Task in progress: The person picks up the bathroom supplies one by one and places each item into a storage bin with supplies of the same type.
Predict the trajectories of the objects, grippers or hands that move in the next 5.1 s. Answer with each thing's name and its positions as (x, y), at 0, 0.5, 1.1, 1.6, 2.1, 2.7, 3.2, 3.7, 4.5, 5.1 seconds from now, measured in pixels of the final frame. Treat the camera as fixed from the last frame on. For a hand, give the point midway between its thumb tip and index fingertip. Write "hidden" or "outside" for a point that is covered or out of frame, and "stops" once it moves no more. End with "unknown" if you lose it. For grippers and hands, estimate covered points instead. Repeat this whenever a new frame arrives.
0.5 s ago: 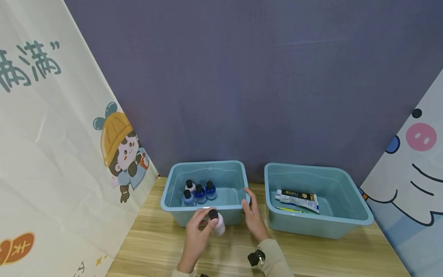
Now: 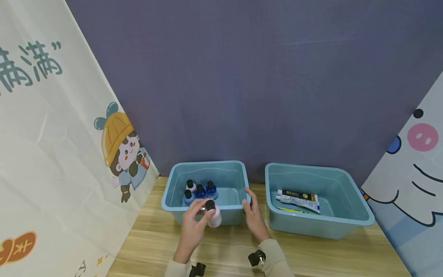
pale pink bottle with black cap: (213, 214) (210, 207) (206, 197) (202, 190) (202, 185) (202, 178) (201, 174) (201, 171) (202, 176) (202, 178)
left hand: (215, 208) (213, 199) (209, 188) (205, 180) (204, 176) (204, 170) (202, 165) (201, 163) (201, 170) (202, 172)

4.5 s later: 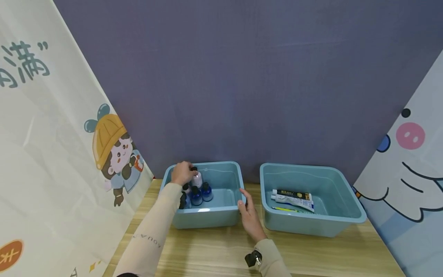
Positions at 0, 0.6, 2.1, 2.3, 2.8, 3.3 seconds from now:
pale pink bottle with black cap: (197, 178) (197, 180) (196, 190) stops
left hand: (196, 172) (196, 173) (195, 175) (197, 178) (195, 186) (189, 202)

